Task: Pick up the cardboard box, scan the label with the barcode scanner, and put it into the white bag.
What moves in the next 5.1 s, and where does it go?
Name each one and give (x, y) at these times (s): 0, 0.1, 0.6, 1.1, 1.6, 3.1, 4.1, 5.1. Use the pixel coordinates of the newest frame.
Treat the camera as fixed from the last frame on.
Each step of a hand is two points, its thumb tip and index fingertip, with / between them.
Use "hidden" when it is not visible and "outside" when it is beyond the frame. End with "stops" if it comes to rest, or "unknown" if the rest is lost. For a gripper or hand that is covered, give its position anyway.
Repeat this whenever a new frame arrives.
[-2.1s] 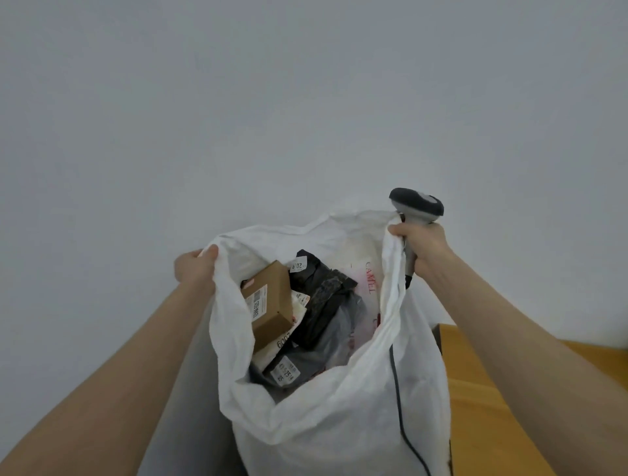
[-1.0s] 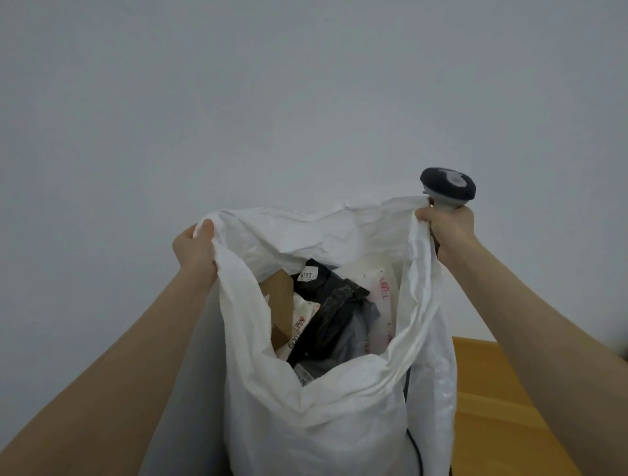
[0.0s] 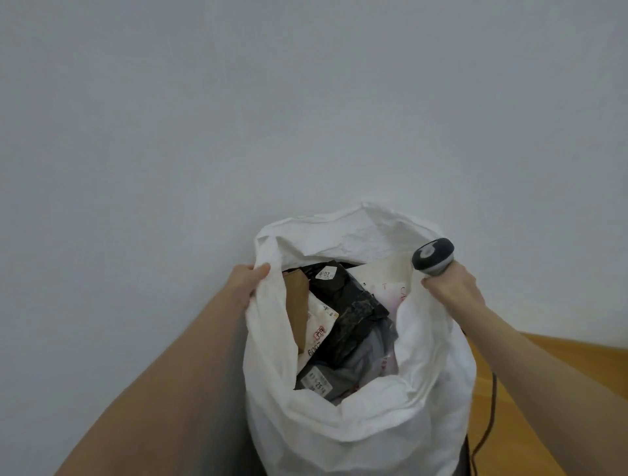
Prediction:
large white woven bag: (355, 353) (354, 355) (352, 358) (352, 361) (353, 358) (351, 308) (353, 331) (362, 355)
gray and black barcode scanner: (438, 267) (436, 266) (447, 268) (460, 278) (444, 275) (464, 172) (475, 202) (452, 311)
left hand: (270, 269)/(268, 276) (264, 274)/(264, 277) (286, 268)/(272, 272) (288, 266)/(277, 276) (287, 275)/(277, 278) (245, 194)/(240, 203) (237, 223)/(242, 226) (323, 359)/(317, 333)
right hand: (427, 281)/(437, 272) (422, 279)/(435, 271) (437, 286)/(445, 282) (436, 296)/(449, 291) (422, 284)/(436, 283) (435, 189)/(444, 185) (462, 219)/(466, 214) (441, 328)/(439, 317)

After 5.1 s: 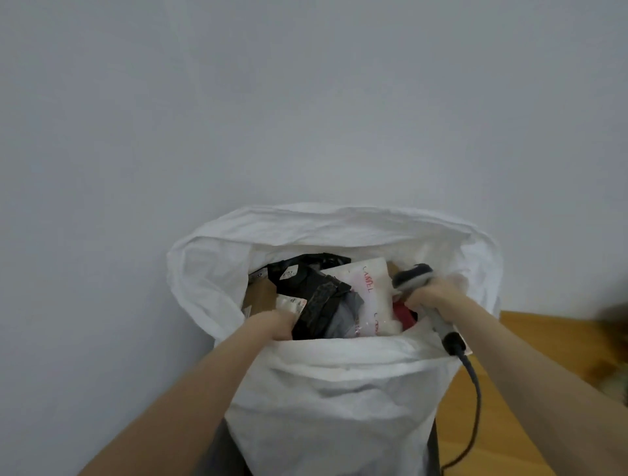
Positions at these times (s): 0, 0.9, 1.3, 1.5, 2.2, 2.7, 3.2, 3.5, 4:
large white woven bag: (336, 339) (336, 346) (332, 359) (333, 359) (301, 361) (438, 329) stops
gray and black barcode scanner: (420, 291) (402, 276) (409, 295) (417, 318) (615, 391) outside outside outside outside
left hand: (296, 344)/(291, 320) (363, 328)/(354, 282) (350, 354)/(328, 301) (356, 346)/(326, 297) (486, 346)/(455, 300) outside outside outside outside
right hand: (410, 308)/(408, 298) (381, 276)/(387, 280) (387, 299)/(393, 301) (396, 326)/(398, 325) (576, 395)/(576, 393) outside outside outside outside

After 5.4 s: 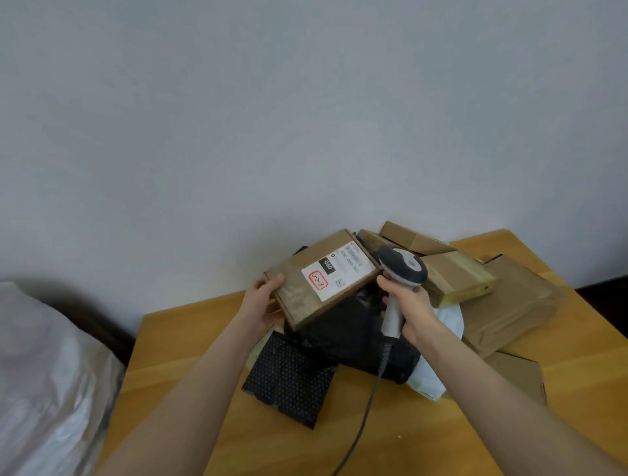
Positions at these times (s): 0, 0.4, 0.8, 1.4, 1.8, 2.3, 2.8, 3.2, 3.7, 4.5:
gray and black barcode scanner: (400, 280) (390, 291) (402, 297) (377, 325) (362, 352) (377, 381) (344, 408) (199, 453) outside outside
cardboard box with red-stamped label: (322, 278) (343, 277) (351, 293) (325, 305) (312, 317) (310, 335) (284, 355) (193, 390) (119, 445) outside
left hand: (287, 278)/(277, 280) (325, 302)/(315, 292) (332, 310)/(329, 297) (300, 308)/(294, 295) (288, 321)/(282, 309) (284, 338)/(278, 326) (256, 358)/(249, 344) (166, 392)/(168, 374) (97, 443)/(105, 421) outside/(61, 466)
right hand: (375, 280)/(383, 275) (363, 307)/(375, 291) (376, 313)/(387, 294) (354, 340)/(356, 349) (341, 370)/(344, 393) (353, 401)/(360, 427) (322, 436)/(332, 461) outside outside outside

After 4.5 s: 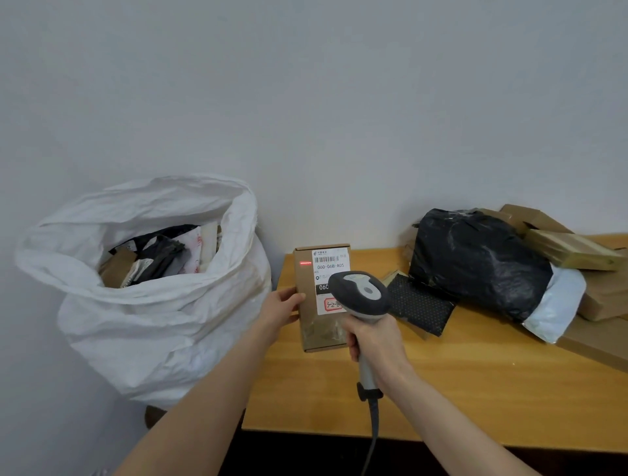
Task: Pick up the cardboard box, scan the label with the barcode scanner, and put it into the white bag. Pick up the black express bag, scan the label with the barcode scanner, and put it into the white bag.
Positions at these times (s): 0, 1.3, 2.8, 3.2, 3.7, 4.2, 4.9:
gray and black barcode scanner: (362, 310) (272, 214) (477, 292) (480, 302) (471, 255) (469, 243) (459, 291)
cardboard box with red-stamped label: (323, 297) (209, 227) hidden hidden (208, 229) stops
small black bubble mailer: (420, 304) (420, 304) (420, 304) (429, 307) (418, 246) (417, 234) (404, 239)
left hand: (303, 296)/(298, 290) (191, 213)/(186, 208) (395, 293)/(382, 295) (408, 312)/(399, 313) (403, 255)/(404, 257) (389, 246)/(387, 247) (378, 254)/(378, 251)
right hand: (343, 327)/(345, 337) (260, 220)/(260, 219) (458, 292)/(460, 296) (460, 302)/(461, 305) (443, 258)/(450, 257) (441, 255)/(446, 249) (434, 297)/(440, 310)

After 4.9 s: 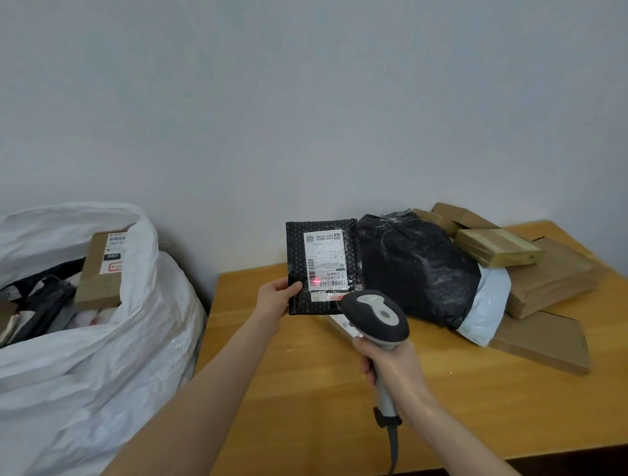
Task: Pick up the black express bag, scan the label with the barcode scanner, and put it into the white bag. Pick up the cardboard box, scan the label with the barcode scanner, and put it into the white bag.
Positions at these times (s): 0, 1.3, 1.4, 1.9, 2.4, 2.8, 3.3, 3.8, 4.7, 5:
gray and black barcode scanner: (378, 333) (102, 259) (74, 255) (81, 258) (213, 262) (374, 294) (388, 317) (375, 345) (352, 315) (354, 317)
small black bubble mailer: (324, 267) (65, 281) (53, 284) (70, 274) (54, 282) stops
cardboard box with yellowish tape: (344, 327) (344, 327) (344, 327) (344, 327) (344, 327) (344, 327) (351, 325) (344, 349) (326, 306) (322, 309)
left hand: (300, 284)/(301, 279) outside/(7, 296) outside (18, 268)/(14, 259) (158, 212)/(160, 199) (319, 286)/(310, 274) (329, 314)/(314, 306) (343, 338)/(327, 318) (309, 315)/(301, 308) (305, 319)/(296, 310)
right hand: (352, 342)/(358, 358) (78, 274)/(80, 278) (50, 269)/(54, 273) (63, 267)/(66, 270) (196, 269)/(197, 270) (357, 298)/(359, 301) (373, 329)/(379, 324) (357, 354)/(364, 354) (332, 326)/(329, 337) (333, 327)/(332, 338)

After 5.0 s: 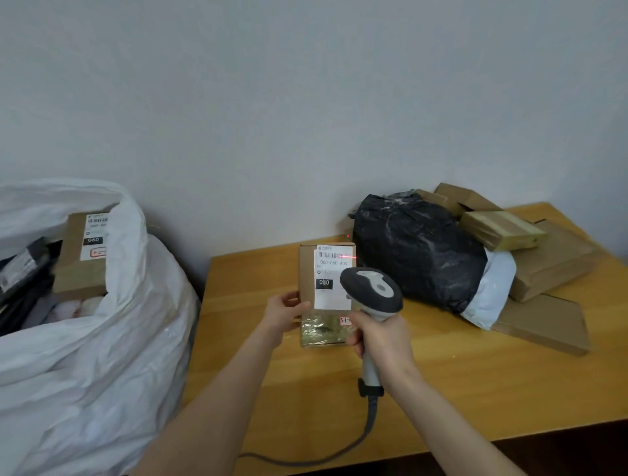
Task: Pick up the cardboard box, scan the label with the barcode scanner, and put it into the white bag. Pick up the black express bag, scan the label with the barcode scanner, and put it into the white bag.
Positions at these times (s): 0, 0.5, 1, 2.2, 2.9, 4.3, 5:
gray and black barcode scanner: (372, 307) (375, 291) (195, 240) (42, 245) (273, 276) (509, 237) (423, 300)
cardboard box with yellowish tape: (328, 294) (322, 282) (118, 255) outside outside hidden hidden
black plastic express bag: (417, 250) (417, 250) (417, 250) (417, 250) (417, 250) (418, 236) (342, 337)
left hand: (310, 306)/(300, 296) (303, 293)/(293, 284) (92, 263)/(89, 262) (17, 270)/(22, 266) (214, 233)/(216, 209) (398, 211)/(398, 203) (293, 341)/(300, 329)
right hand: (349, 317)/(349, 330) (350, 301)/(349, 307) (166, 265)/(171, 272) (24, 255)/(26, 258) (251, 279)/(254, 282) (487, 238)/(487, 242) (404, 306)/(408, 311)

